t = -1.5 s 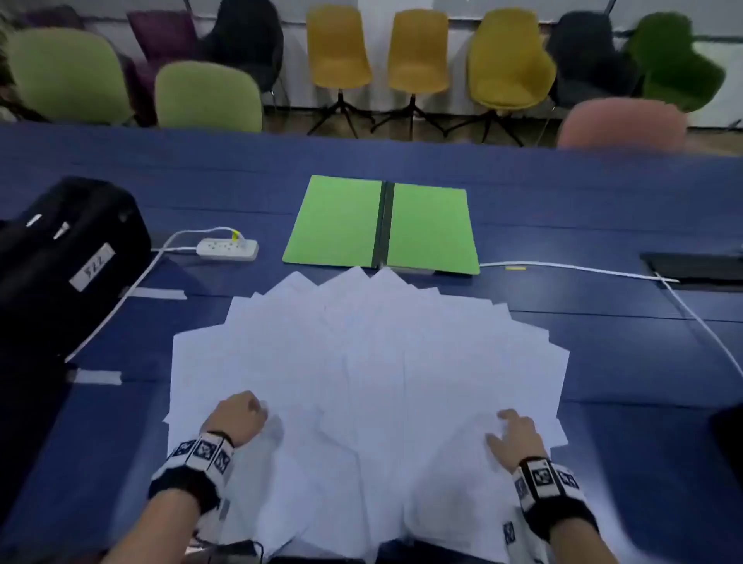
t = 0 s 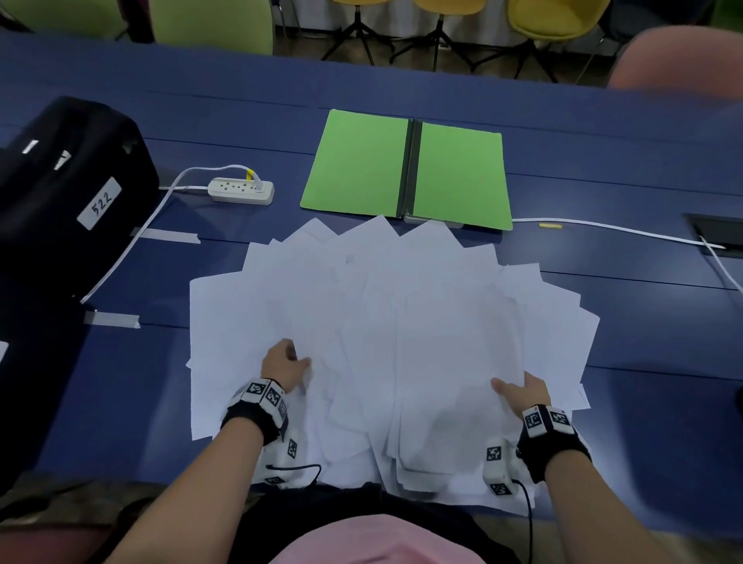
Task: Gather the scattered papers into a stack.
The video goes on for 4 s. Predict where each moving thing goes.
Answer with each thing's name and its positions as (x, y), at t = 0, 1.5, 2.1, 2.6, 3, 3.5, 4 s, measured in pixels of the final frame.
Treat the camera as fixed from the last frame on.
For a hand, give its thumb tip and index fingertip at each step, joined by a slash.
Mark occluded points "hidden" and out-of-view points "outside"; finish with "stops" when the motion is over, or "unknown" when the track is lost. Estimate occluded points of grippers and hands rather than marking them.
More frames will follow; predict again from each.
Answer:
left hand: (308, 359)/(302, 356) (335, 359)/(300, 355) (316, 373)/(301, 363) (313, 372)/(310, 365) (312, 373)/(309, 365) (313, 373)/(308, 367) (348, 364)/(345, 366)
right hand: (492, 381)/(501, 379) (432, 375)/(452, 372) (532, 391)/(562, 385) (523, 383)/(540, 376) (502, 375)/(517, 361) (470, 372)/(486, 380) (468, 384)/(492, 392)

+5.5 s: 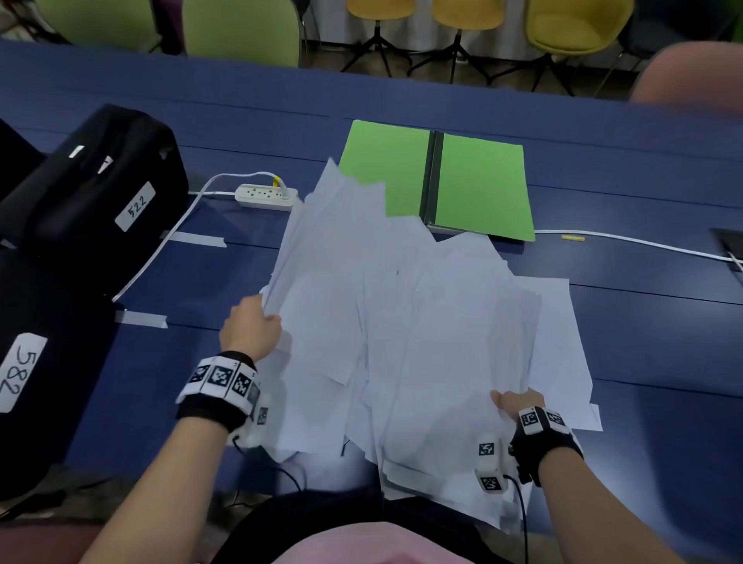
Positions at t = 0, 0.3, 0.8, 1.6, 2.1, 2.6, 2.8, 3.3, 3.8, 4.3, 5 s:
white paper sheets: (397, 343) (396, 320) (401, 291) (408, 270) (415, 355) (426, 356) (425, 356) (428, 356) (422, 356) (416, 352) (415, 363)
left hand: (269, 319)/(270, 311) (270, 283)/(278, 271) (298, 236)/(293, 209) (341, 201)/(330, 175) (354, 364)/(332, 359) (378, 358)/(352, 350) (361, 352)/(338, 343) (393, 352)/(373, 357) (296, 359)/(273, 357) (298, 363)/(304, 364) (300, 306)/(307, 309)
right hand: (494, 393)/(519, 403) (495, 394)/(518, 401) (510, 382)/(511, 390) (497, 389)/(507, 397) (507, 376)/(512, 390) (505, 391)/(513, 387) (513, 364)/(515, 365) (483, 363)/(503, 371) (477, 385)/(493, 382) (485, 381)/(498, 380) (480, 395)/(485, 390)

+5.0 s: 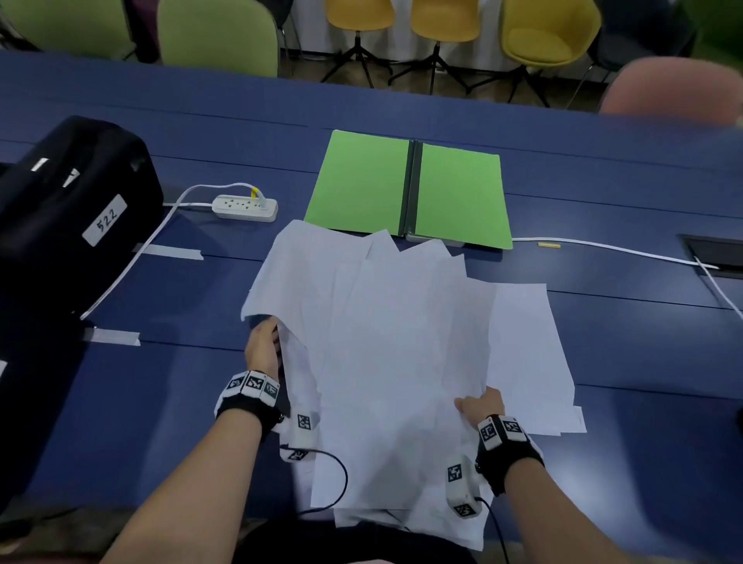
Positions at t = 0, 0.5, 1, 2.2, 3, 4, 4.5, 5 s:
white paper sheets: (397, 374) (396, 374) (396, 370) (415, 369) (404, 374) (395, 377) (390, 376) (403, 343)
left hand: (279, 320)/(286, 323) (269, 303)/(258, 324) (322, 393)/(305, 378) (333, 382)/(315, 367) (333, 360)/(285, 361) (305, 374)/(306, 378) (277, 372)/(277, 377) (289, 362)/(286, 366)
right hand: (461, 405)/(467, 399) (469, 410)/(473, 407) (469, 396)/(472, 395) (497, 395)/(497, 391) (464, 376)/(471, 377) (493, 390)/(517, 385) (527, 384)/(537, 376) (535, 303)/(552, 308)

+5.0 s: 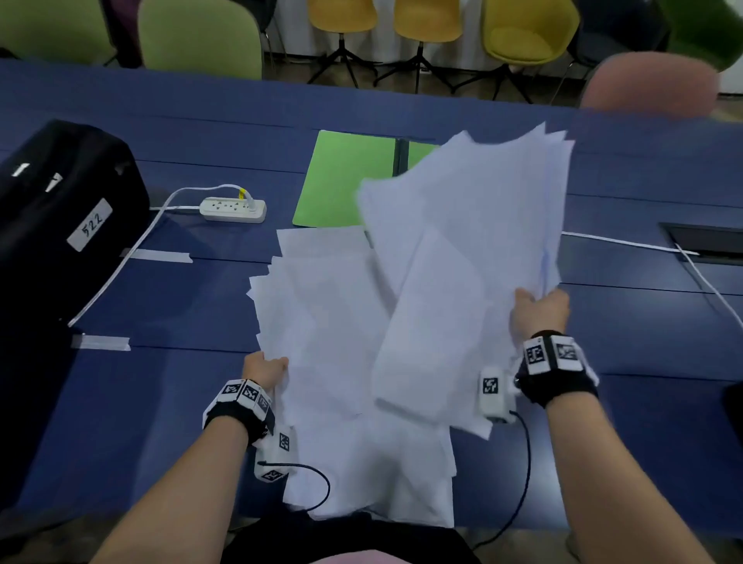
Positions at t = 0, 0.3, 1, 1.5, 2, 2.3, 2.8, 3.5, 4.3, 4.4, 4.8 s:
white paper sheets: (395, 337) (365, 370) (369, 369) (361, 369) (382, 358) (402, 368) (398, 367) (396, 370) (396, 366) (400, 366) (393, 374)
left hand: (282, 361)/(279, 365) (301, 350)/(300, 352) (316, 361)/(295, 360) (304, 361)/(287, 366) (329, 359)/(310, 345) (356, 349)/(335, 343) (313, 330)/(278, 331) (309, 340)/(270, 322) (324, 237)/(332, 234) (325, 251)/(332, 253) (296, 334)/(290, 345)
right hand: (522, 292)/(539, 296) (414, 353)/(444, 351) (465, 343)/(463, 344) (448, 385)/(443, 377) (450, 330)/(464, 333) (456, 361)/(465, 371) (468, 367)/(467, 371) (470, 381)/(478, 376) (455, 374)/(471, 380) (455, 372)/(476, 377) (455, 356)/(469, 371)

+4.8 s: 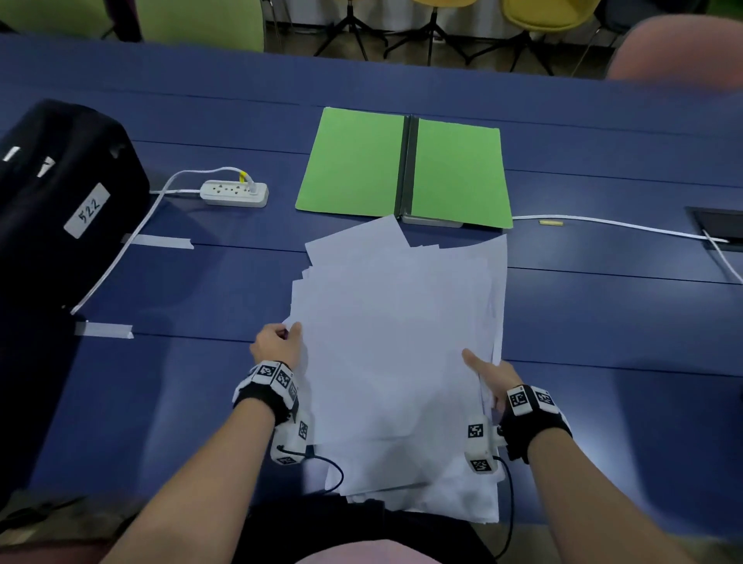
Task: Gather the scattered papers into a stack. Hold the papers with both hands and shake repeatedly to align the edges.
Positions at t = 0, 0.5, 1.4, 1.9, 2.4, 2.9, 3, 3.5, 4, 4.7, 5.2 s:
white paper sheets: (397, 366) (386, 364) (430, 171) (423, 155) (370, 218) (398, 113) (411, 99) (391, 167) (388, 261) (391, 273) (390, 277)
left hand: (298, 324)/(292, 335) (339, 340)/(318, 341) (343, 207)/(320, 201) (354, 242)/(328, 224) (337, 249)/(299, 244) (331, 210)/(298, 197) (333, 206)/(308, 187) (334, 230)/(321, 207) (342, 282)/(333, 244) (326, 258)/(322, 239) (332, 279)/(333, 254)
right hand: (462, 349)/(476, 363) (422, 363)/(436, 353) (477, 266)/(498, 238) (456, 252)/(482, 253) (438, 276)/(459, 253) (455, 230)/(489, 216) (466, 227)/(486, 218) (457, 244)/(474, 230) (452, 276)/(464, 253) (454, 306)/(459, 266) (450, 306)/(458, 275)

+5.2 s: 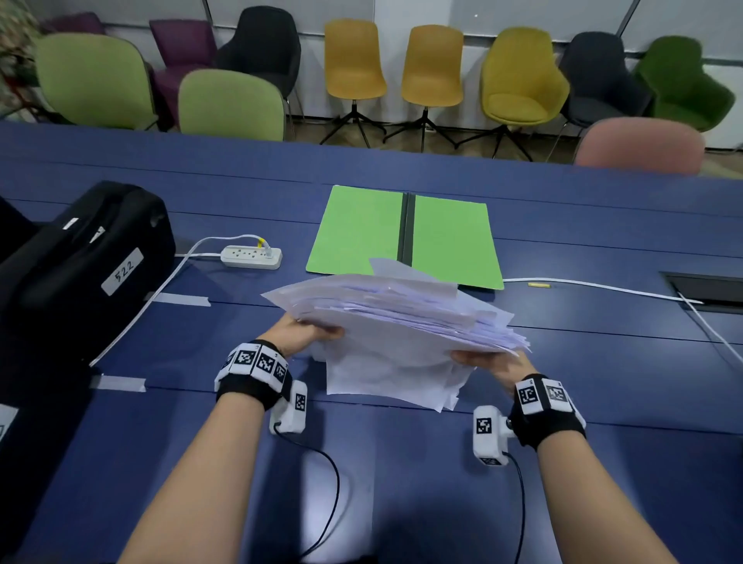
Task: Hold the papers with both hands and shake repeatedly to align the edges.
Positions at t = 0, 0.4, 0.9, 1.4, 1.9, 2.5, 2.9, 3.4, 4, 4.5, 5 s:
white paper sheets: (395, 331) (405, 306) (406, 312) (423, 284) (395, 308) (384, 333) (348, 392) (355, 415) (377, 377) (408, 343) (401, 314)
left hand: (342, 333)/(344, 310) (366, 314)/(357, 284) (370, 327)/(363, 294) (378, 285)/(373, 263) (384, 293)/(365, 266) (304, 298)/(302, 283) (274, 409)/(249, 417) (284, 416)/(258, 422) (302, 369)/(299, 348) (328, 355)/(326, 338) (326, 345)/(315, 319)
right hand: (449, 358)/(455, 330) (453, 322)/(457, 303) (462, 345)/(473, 300) (462, 290)/(475, 282) (441, 283)/(446, 286) (478, 331)/(493, 334) (440, 428)/(446, 415) (449, 412)/(452, 428) (445, 384)/(463, 390) (458, 377)/(468, 369) (458, 343)/(473, 319)

